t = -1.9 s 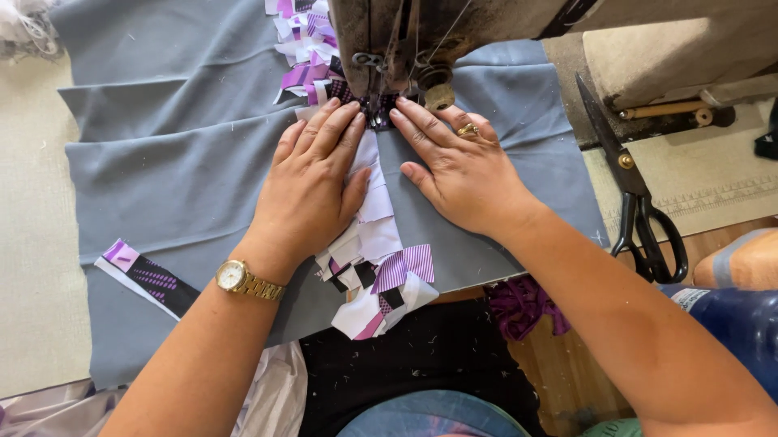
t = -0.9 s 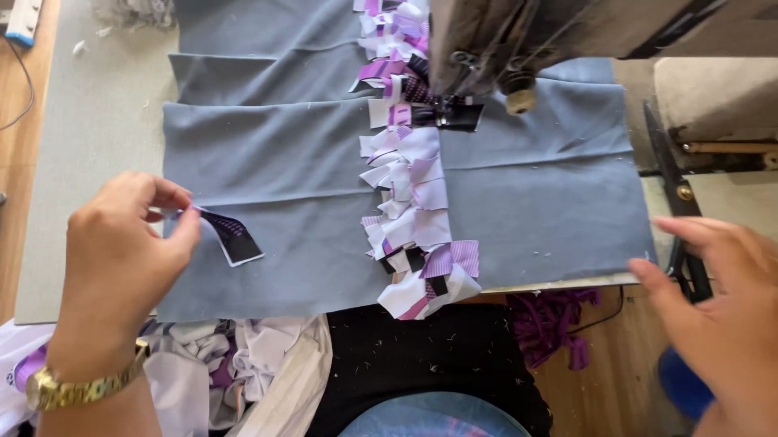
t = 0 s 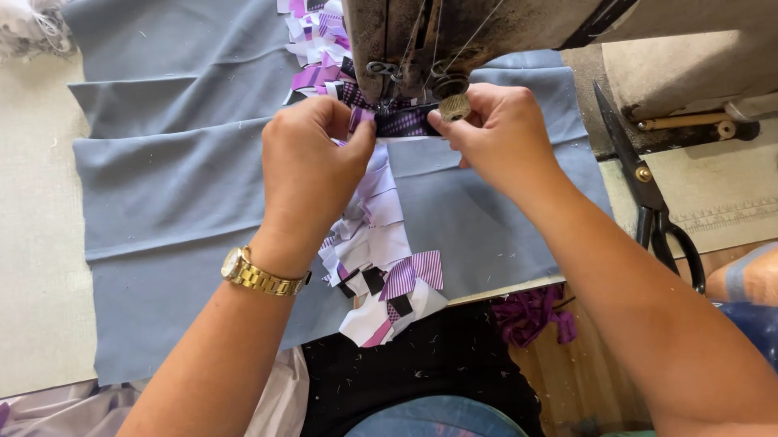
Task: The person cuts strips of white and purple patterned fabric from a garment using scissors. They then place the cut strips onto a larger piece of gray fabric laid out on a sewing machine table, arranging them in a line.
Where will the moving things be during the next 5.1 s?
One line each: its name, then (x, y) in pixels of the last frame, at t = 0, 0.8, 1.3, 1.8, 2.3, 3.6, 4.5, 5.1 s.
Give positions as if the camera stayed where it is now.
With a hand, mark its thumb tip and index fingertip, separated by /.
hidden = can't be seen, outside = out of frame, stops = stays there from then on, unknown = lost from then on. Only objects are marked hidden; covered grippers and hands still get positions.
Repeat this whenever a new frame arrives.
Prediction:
black and purple fabric strip: (396, 123) (396, 141) (390, 142) (389, 140) (388, 126) (401, 108) stops
gray fabric with sewn strips: (346, 194) (346, 194) (339, 181) (340, 178) (337, 161) (353, 127) stops
left hand: (367, 119)/(351, 142) (385, 176)/(387, 152) (384, 205)/(384, 161) (382, 202)/(380, 159) (382, 185)/(378, 145) outside/(87, 427) outside outside
right hand: (430, 120)/(464, 138) (419, 168)/(412, 127) (407, 189)/(401, 139) (406, 188)/(402, 135) (409, 171)/(400, 117) (406, 391)/(391, 373) outside/(287, 416) outside

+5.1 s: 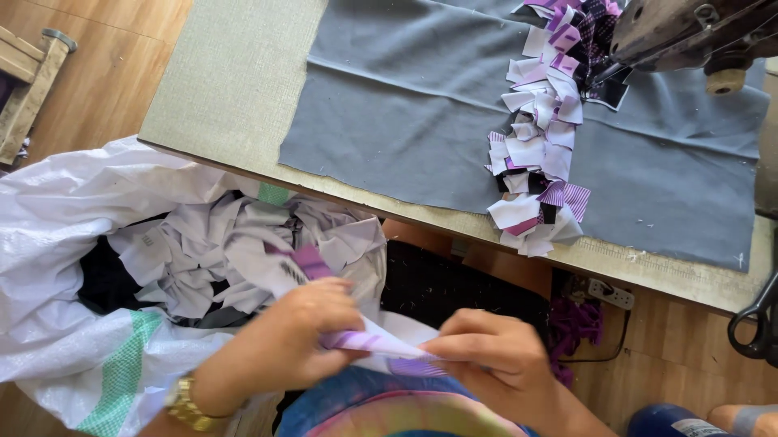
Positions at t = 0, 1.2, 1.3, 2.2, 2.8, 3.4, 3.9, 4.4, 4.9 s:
black tailor scissors: (763, 310) (763, 310) (763, 310) outside outside outside (715, 279) (627, 268) (549, 258)
white fabric piece with purple striped panel: (359, 328) (321, 134) (322, 134) (319, 126) (326, 132) (283, 120) (294, 137) (441, 84) (433, 122)
left hand: (356, 348)/(357, 346) outside (216, 0)/outside (453, 252)/(436, 241) (446, 224)/(441, 222) (310, 161)/(322, 152) (333, 114)/(320, 122) outside (302, 179)/(279, 155)
right hand: (442, 358)/(426, 347) (476, 140)/(482, 106) (538, 174)/(547, 138) (731, 293)/(761, 291) (717, 323)/(759, 313) (733, 311)/(753, 327) (694, 339)/(712, 336) unknown

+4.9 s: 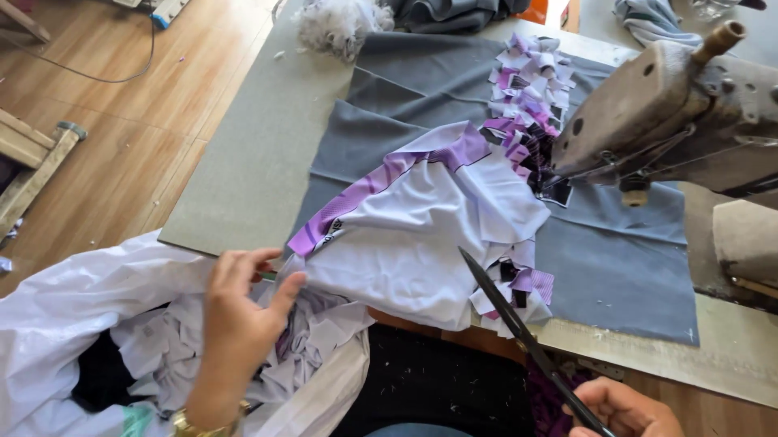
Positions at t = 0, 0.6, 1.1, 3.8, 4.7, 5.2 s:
black tailor scissors: (525, 340) (479, 352) (475, 338) (489, 381) (470, 370) (460, 349)
white fabric piece with purple striped panel: (413, 225) (387, 237) (378, 236) (359, 221) (354, 223) (350, 220)
left hand: (300, 277)/(279, 255) (261, 260)/(275, 261) (229, 272)/(222, 286) (394, 293)/(389, 293) (389, 312)/(392, 316) (376, 287)/(373, 285)
right hand: (561, 429)/(562, 408) (519, 435)/(521, 417) (513, 414)/(515, 397) outside outside (510, 429)/(499, 434)

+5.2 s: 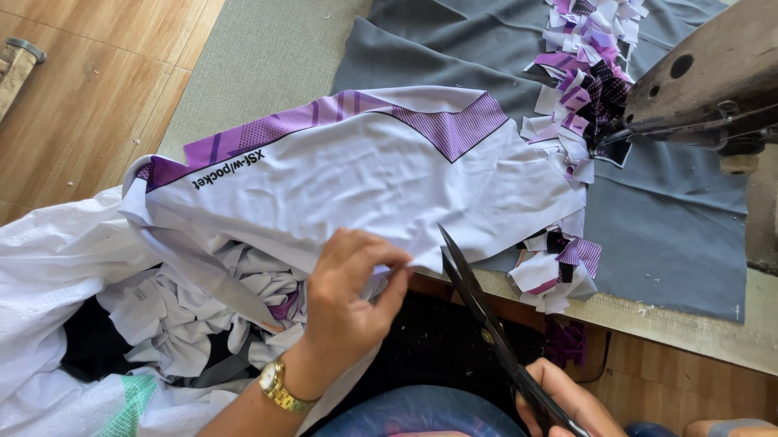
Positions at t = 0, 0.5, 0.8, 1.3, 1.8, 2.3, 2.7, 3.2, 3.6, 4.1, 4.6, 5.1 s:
black tailor scissors: (492, 328) (479, 323) (472, 316) (447, 282) (428, 265) (397, 242) (382, 216) (374, 188) (540, 272) (742, 311) (721, 272) (722, 275)
white fabric piece with purple striped panel: (377, 182) (380, 185) (376, 185) (371, 188) (371, 189) (367, 195) (376, 191) (464, 181) (464, 181) (463, 182) (430, 199) (435, 192)
white fabric offcut with black lettering: hidden hidden hidden hidden hidden hidden hidden (288, 257) (217, 344) stops
left hand: (408, 263)/(406, 261) (420, 293)/(417, 292) (419, 293)/(419, 295) (413, 294)/(413, 298) (411, 298)/(406, 304) (401, 304)/(392, 316) (396, 306)/(390, 317) (350, 371)/(340, 375) (98, 354)/(82, 322) (447, 290)/(462, 274) (413, 141)/(429, 115) (407, 95)/(405, 106)
right hand: (550, 418)/(526, 413) (529, 412)/(510, 409) (511, 405)/(514, 397) (477, 361)/(488, 365) (448, 327)/(465, 334) (409, 300)/(441, 311) (385, 260)/(423, 273) (371, 225)/(416, 240) (573, 360)/(567, 342) (732, 370)/(737, 380) (712, 318)/(723, 328) (735, 329)/(716, 336)

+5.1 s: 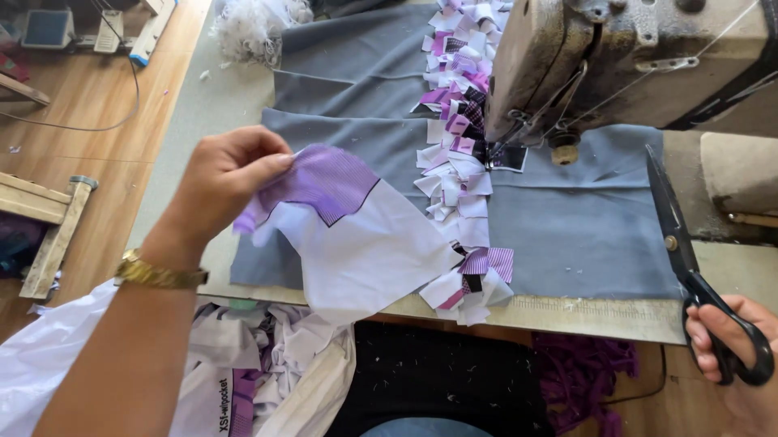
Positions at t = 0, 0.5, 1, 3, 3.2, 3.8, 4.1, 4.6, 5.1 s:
black tailor scissors: (678, 249) (682, 248) (695, 246) (450, 355) (460, 371) (403, 340) (410, 343) (391, 320) (368, 298)
white fabric piece with purple striped panel: (346, 231) (297, 177) (316, 219) (285, 226) (283, 228) (276, 233) stops
left hand: (289, 160)/(291, 169) (315, 52)/(318, 93) (208, 194)/(217, 197) (324, 285)/(261, 225) stops
right hand: (704, 303)/(692, 315) (714, 304)/(698, 314) (729, 302)/(707, 308) outside outside (420, 424)/(436, 414) (429, 419)/(448, 421) (409, 389)/(430, 394) (381, 354)/(404, 359)

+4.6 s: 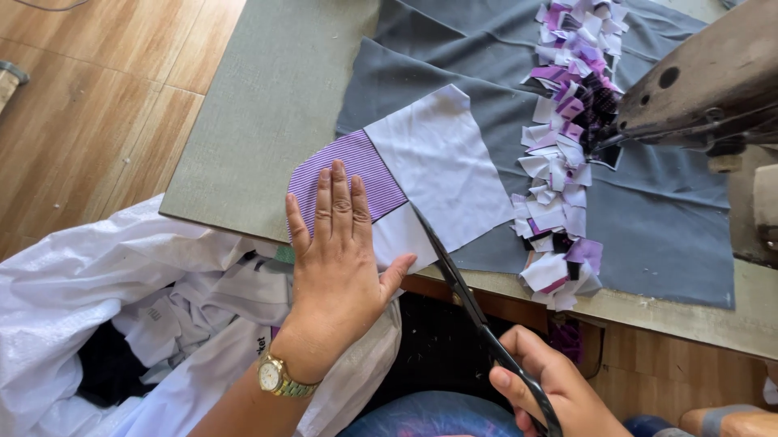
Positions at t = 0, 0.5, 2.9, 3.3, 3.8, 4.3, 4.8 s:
black tailor scissors: (464, 295) (451, 270) (733, 284) (745, 300) (729, 288) (717, 289) (719, 288)
white fabric piece with purple striped panel: (401, 182) (399, 182) (396, 212) (368, 200) (407, 173) (411, 186) (427, 197)
left hand: (412, 256)/(354, 176) (412, 253)/(353, 175) (167, 328)/(197, 310) (320, 180)/(306, 169) (346, 131)/(388, 117) (355, 191)/(347, 144) (369, 195)/(380, 145)
right hand: (490, 365)/(501, 371) (467, 328)/(485, 336) (739, 344)/(712, 349) (752, 356)/(719, 353) (739, 351)/(705, 347) (729, 352)/(700, 353) (728, 349)/(708, 352)

